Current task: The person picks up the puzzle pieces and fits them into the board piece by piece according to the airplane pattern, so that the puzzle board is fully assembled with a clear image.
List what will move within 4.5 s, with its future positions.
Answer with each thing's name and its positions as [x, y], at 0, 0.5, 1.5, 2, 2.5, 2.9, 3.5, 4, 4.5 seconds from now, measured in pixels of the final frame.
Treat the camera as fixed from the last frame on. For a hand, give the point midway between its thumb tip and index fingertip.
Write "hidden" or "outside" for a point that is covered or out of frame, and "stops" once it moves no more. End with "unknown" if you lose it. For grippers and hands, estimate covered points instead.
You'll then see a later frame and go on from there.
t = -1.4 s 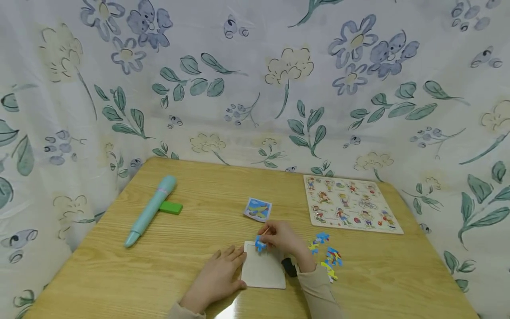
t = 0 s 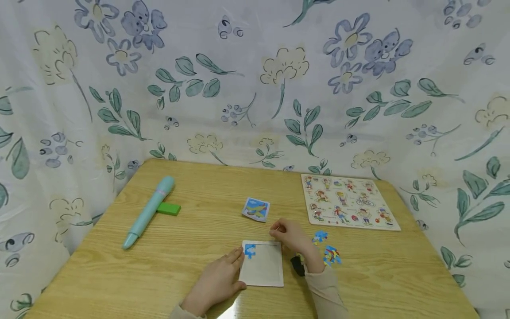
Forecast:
blue sky edge puzzle piece: [320, 236] [321, 236] [313, 232] [281, 235] [262, 247] stops
right hand: [266, 233] [316, 235] [312, 231] [281, 233] [261, 243] [258, 244] [257, 245] [266, 239] [304, 246]

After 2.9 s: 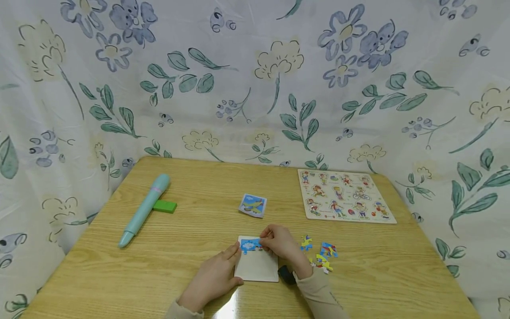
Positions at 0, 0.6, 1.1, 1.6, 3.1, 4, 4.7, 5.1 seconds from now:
yellow airplane fuselage puzzle piece: [307, 242] [307, 242] [307, 242] [307, 241] [287, 232] [255, 259] stops
right hand: [255, 240] [254, 241] [262, 235] [301, 241] [281, 227] [251, 253] stops

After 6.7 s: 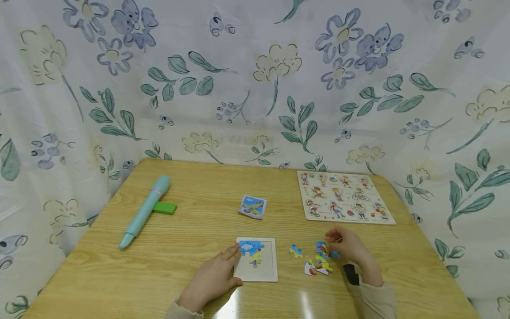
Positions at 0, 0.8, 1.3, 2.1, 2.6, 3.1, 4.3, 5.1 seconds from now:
blue corner puzzle piece with red tail: [321, 246] [315, 240] [288, 243] [267, 248] stops
blue and yellow airplane nose puzzle piece: [296, 251] [296, 251] [296, 251] [296, 251] [296, 251] [296, 251] [288, 239] [259, 249]
right hand: [321, 242] [307, 239] [283, 238] [261, 240] [261, 240] [280, 236] [284, 238] [256, 243]

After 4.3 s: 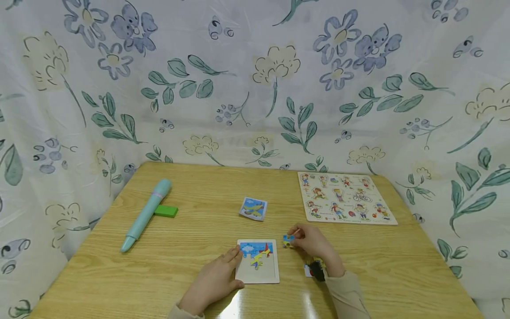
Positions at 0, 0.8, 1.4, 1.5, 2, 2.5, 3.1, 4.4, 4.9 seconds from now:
blue and yellow airplane nose puzzle piece: [288, 240] [260, 250] [247, 259] [247, 259] [246, 259] [247, 259] stops
blue edge puzzle piece with red and yellow marks: [328, 251] [328, 251] [328, 251] [328, 251] [328, 251] [328, 251] [328, 251] [326, 250] [298, 249]
right hand: [285, 239] [257, 245] [243, 257] [243, 258] [243, 258] [244, 258] [275, 242] [325, 244] [297, 245]

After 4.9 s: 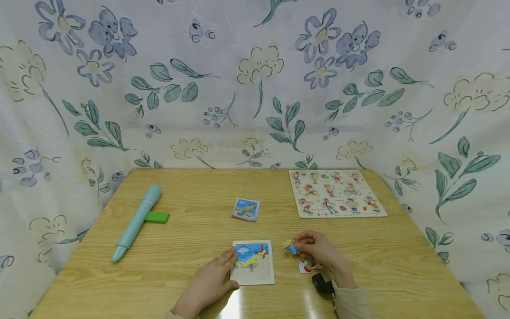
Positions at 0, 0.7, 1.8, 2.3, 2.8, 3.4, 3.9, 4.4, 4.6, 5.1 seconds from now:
blue edge puzzle piece with red and yellow marks: [290, 247] [266, 263] stops
white corner puzzle piece with yellow wing: [311, 257] [311, 257] [311, 257] [311, 257] [307, 264] [312, 256] [311, 255] [308, 254] [305, 253] [299, 246]
right hand: [290, 243] [262, 260] [282, 246] [311, 251] [305, 260] [310, 257] [306, 253] [302, 256] [299, 252] [290, 246]

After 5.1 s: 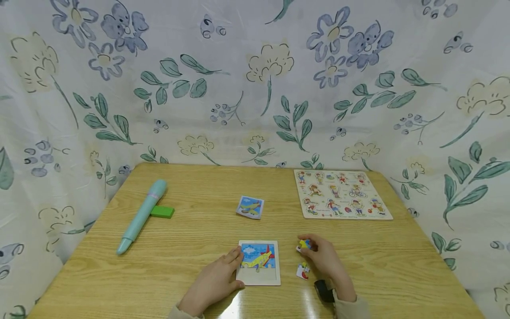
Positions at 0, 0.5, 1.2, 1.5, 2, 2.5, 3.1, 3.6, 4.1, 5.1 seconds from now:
white corner puzzle piece with yellow wing: [304, 245] [275, 262] [270, 274] [270, 274] [269, 274] [269, 275] [269, 275] [269, 275] [269, 275] hidden
white edge puzzle piece with red and yellow marks: [329, 269] [329, 269] [329, 269] [329, 269] [329, 269] [331, 267] [328, 261] [301, 248] [270, 263] [253, 275]
right hand: [295, 246] [269, 256] [266, 270] [266, 270] [269, 264] [321, 253] [324, 264] [299, 246] [268, 258] [254, 270]

